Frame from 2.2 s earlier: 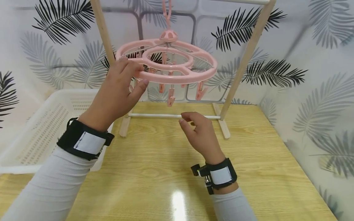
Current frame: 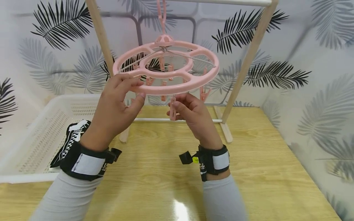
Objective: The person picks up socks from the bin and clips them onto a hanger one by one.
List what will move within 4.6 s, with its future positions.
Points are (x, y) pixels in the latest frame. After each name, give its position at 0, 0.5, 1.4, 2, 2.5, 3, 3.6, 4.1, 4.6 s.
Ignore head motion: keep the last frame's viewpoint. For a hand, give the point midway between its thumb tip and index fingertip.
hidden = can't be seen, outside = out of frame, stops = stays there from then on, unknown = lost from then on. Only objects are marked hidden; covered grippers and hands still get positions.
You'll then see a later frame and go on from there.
pink round clip hanger: (166, 66) (162, 65) stops
black and white checkered sock: (71, 138) (71, 138) (71, 138) (71, 138) (78, 139) (79, 137) (93, 127) (104, 123) (128, 133)
left hand: (146, 91) (146, 90) (123, 83) (81, 94) (88, 124) (86, 126) (100, 108) (108, 108) (128, 118)

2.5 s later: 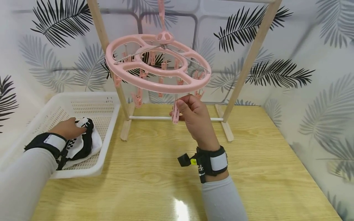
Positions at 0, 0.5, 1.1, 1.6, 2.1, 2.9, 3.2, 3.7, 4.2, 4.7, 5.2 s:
black and white checkered sock: (79, 138) (80, 136) (94, 126) (107, 124) (131, 133) (170, 140) (173, 140) (175, 140) (176, 138) (174, 134) (173, 137)
left hand: (89, 123) (87, 124) (100, 106) (108, 107) (128, 117) (170, 128) (172, 128) (174, 129) (174, 126) (172, 122) (173, 119)

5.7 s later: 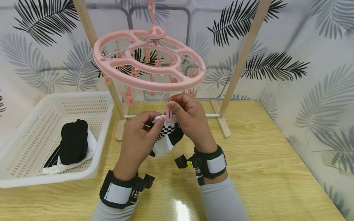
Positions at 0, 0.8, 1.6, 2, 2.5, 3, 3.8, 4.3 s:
black and white checkered sock: (166, 136) (168, 135) (168, 132) (170, 133) (173, 128) (184, 123) (186, 114) (199, 107)
left hand: (166, 117) (154, 108) (126, 69) (125, 79) (133, 84) (146, 87) (155, 87) (153, 89)
right hand: (170, 103) (169, 103) (170, 101) (172, 100) (176, 97) (188, 93) (188, 96) (167, 99)

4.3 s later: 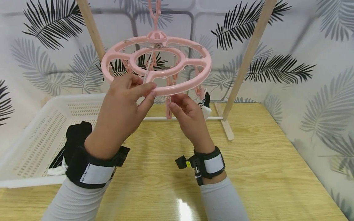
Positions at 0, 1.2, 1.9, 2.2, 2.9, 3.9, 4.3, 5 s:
plain black sock: (76, 139) (76, 139) (76, 139) (76, 139) (76, 139) (81, 144) (82, 144) (84, 144)
left hand: (157, 91) (158, 90) (92, 67) (73, 71) (84, 112) (85, 127) (82, 134) (85, 130)

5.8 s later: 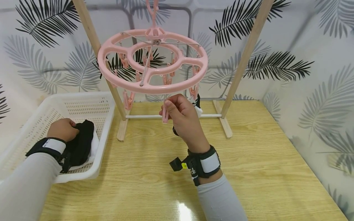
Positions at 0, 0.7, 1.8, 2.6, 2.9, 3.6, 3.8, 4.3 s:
plain black sock: (81, 141) (84, 138) (120, 114) (153, 139) (159, 141) (162, 138) stops
left hand: (84, 128) (90, 122) (124, 110) (157, 125) (162, 130) (163, 126) (162, 123) (162, 120)

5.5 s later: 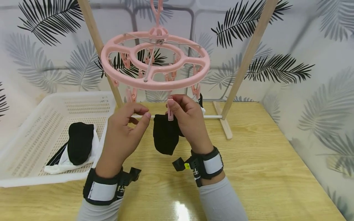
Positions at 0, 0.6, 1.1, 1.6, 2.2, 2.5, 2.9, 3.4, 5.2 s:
plain black sock: (166, 134) (171, 132) (175, 130) (181, 121) (190, 115) (190, 116) (199, 104) stops
left hand: (152, 113) (135, 86) (134, 82) (141, 86) (148, 85) (150, 86) (153, 90) (160, 91) (92, 62)
right hand: (169, 101) (174, 100) (179, 97) (187, 95) (196, 92) (198, 95) (166, 100) (162, 101) (172, 102)

